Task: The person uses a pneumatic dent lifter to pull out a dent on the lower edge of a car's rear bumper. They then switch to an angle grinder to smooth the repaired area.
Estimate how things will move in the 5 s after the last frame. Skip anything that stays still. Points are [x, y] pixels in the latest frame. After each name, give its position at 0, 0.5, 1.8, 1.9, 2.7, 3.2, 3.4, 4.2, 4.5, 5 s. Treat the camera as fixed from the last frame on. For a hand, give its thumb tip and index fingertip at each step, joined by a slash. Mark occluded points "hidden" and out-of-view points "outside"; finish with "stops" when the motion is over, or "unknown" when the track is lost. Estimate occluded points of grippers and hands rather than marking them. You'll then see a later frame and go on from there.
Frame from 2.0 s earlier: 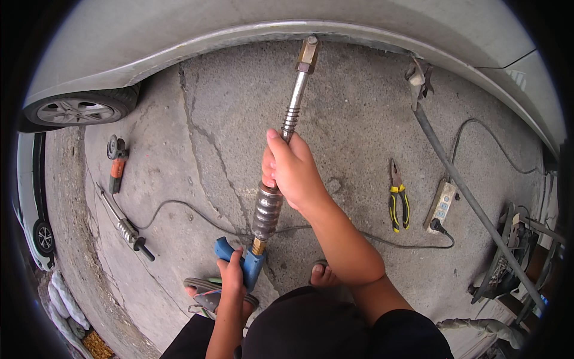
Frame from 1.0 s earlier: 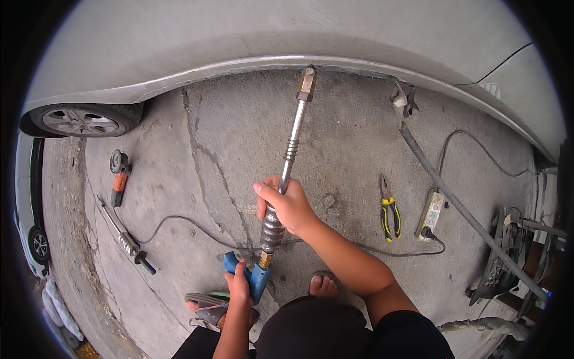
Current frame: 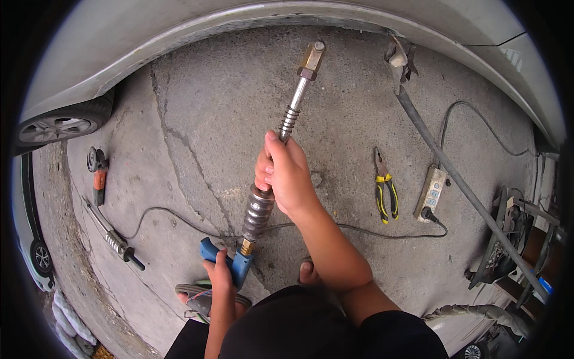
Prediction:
slide-hammer dent puller with blue handle: [283, 142] [265, 160] [286, 136] [280, 134] [251, 125] [226, 134] [222, 134] [211, 144] [218, 127] [201, 139]
left hand: [221, 248]/[216, 252] [202, 234]/[197, 237] [196, 213]/[189, 212] [196, 213]/[189, 213] [200, 219]/[196, 221] [197, 228]/[195, 229] [196, 229]/[195, 230] [187, 225]/[189, 228] [194, 229]/[196, 231] [190, 231]/[188, 232]
right hand: [269, 132]/[272, 154] [283, 132]/[268, 151] [288, 130]/[277, 150] [282, 126]/[271, 147] [242, 115]/[237, 132] [217, 126]/[222, 139] [211, 131]/[221, 140] [201, 137]/[207, 157] [227, 114]/[233, 153] [206, 138]/[223, 166]

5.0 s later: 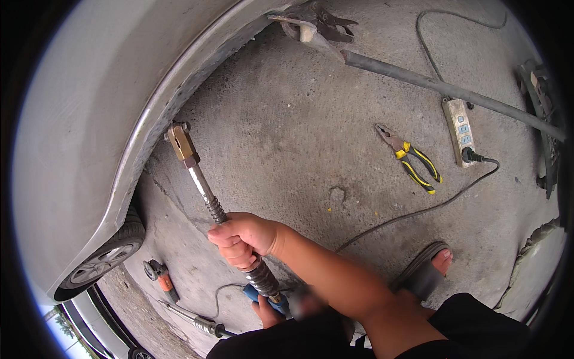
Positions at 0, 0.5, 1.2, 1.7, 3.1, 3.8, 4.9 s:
slide-hammer dent puller with blue handle: [220, 216] [250, 171] [253, 157] [257, 161] [250, 184] [252, 190] [248, 183]
left hand: [260, 291]/[260, 291] [260, 275]/[260, 276] [258, 273]/[264, 274] [266, 274]/[267, 276] [260, 278]/[269, 276] [264, 278]/[266, 279] [267, 283]/[280, 282]
right hand: [206, 227]/[236, 240] [233, 167]/[240, 194] [225, 175]/[236, 180] [240, 160]/[256, 197] [226, 199]/[240, 211] [225, 204]/[242, 214] [222, 184]/[237, 206]

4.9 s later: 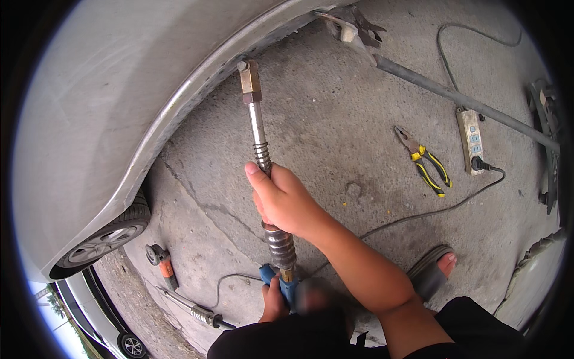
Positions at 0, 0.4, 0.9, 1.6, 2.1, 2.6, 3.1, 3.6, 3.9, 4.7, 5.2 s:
slide-hammer dent puller with blue handle: [265, 171] [269, 177] [283, 188] [276, 187] [271, 188] [272, 188] [254, 190] [257, 185] [261, 185] [252, 197] [263, 194]
right hand: [246, 167]/[259, 191] [242, 198]/[254, 207] [254, 223]/[269, 227] [252, 219]/[268, 222] [250, 218]/[266, 219] [255, 215]/[274, 218] [257, 215]/[269, 217] [256, 210]/[267, 211] [256, 210]/[267, 211] [248, 220]/[265, 223] [244, 213]/[255, 212]

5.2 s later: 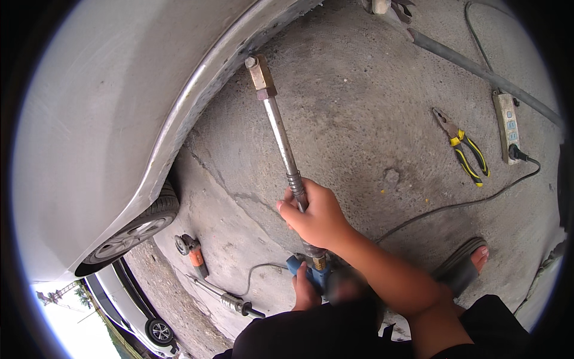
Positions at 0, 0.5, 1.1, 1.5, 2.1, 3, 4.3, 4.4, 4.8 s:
slide-hammer dent puller with blue handle: [294, 181] [287, 162] [292, 167] [286, 172] [299, 158] [301, 157] [305, 146] [298, 149] [305, 146]
right hand: [274, 204]/[285, 202] [287, 136]/[302, 183] [283, 171]/[296, 177] [276, 179]/[287, 177] [291, 170]/[294, 171] [292, 167]/[299, 166] [316, 112]/[325, 167] [306, 119]/[314, 173] [297, 138]/[300, 178]

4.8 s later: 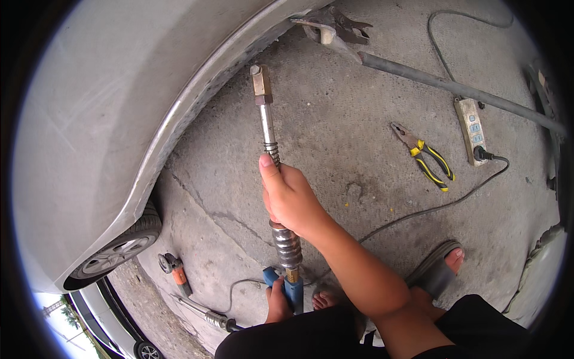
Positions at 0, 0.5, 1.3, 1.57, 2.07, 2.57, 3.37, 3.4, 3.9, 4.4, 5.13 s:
slide-hammer dent puller with blue handle: [274, 166] [266, 167] [267, 169] [272, 178] [272, 178] [265, 168] [273, 162] [273, 161] [271, 163] [282, 150] [281, 167]
left hand: [281, 278]/[284, 280] [282, 277]/[286, 279] [283, 277]/[295, 277] [277, 273]/[295, 272] [275, 275]/[290, 272] [283, 280]/[291, 280] [277, 274]/[286, 273] [277, 274]/[286, 273] [270, 271]/[284, 268] [278, 271]/[284, 272] [280, 276]/[287, 276]
right hand: [261, 159]/[266, 195] [250, 160]/[260, 193] [247, 160]/[260, 192] [242, 196]/[262, 210] [243, 202]/[260, 211] [262, 153]/[271, 193] [255, 152]/[270, 178] [255, 153]/[270, 179] [240, 169]/[258, 180] [265, 146]/[276, 178] [261, 160]/[268, 186]

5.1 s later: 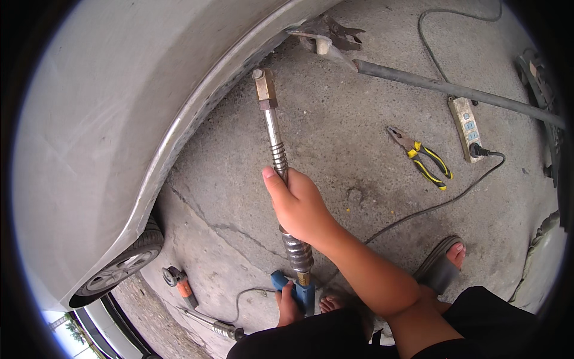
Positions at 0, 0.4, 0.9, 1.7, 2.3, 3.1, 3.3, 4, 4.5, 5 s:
slide-hammer dent puller with blue handle: [283, 177] [282, 175] [284, 173] [282, 182] [283, 183] [296, 171] [295, 163] [293, 164] [290, 174] [293, 179]
left hand: [286, 283]/[293, 282] [289, 280]/[292, 280] [288, 279]/[295, 281] [280, 280]/[294, 277] [281, 279]/[293, 278] [292, 280]/[295, 282] [293, 278]/[296, 280] [294, 277]/[296, 280] [283, 277]/[298, 271] [286, 278]/[299, 275]
right hand: [264, 172]/[272, 198] [260, 170]/[270, 197] [263, 168]/[274, 193] [253, 202]/[269, 211] [259, 193]/[269, 206] [277, 161]/[288, 187] [273, 153]/[287, 178] [268, 155]/[283, 179] [257, 196]/[267, 201] [268, 193]/[279, 199]

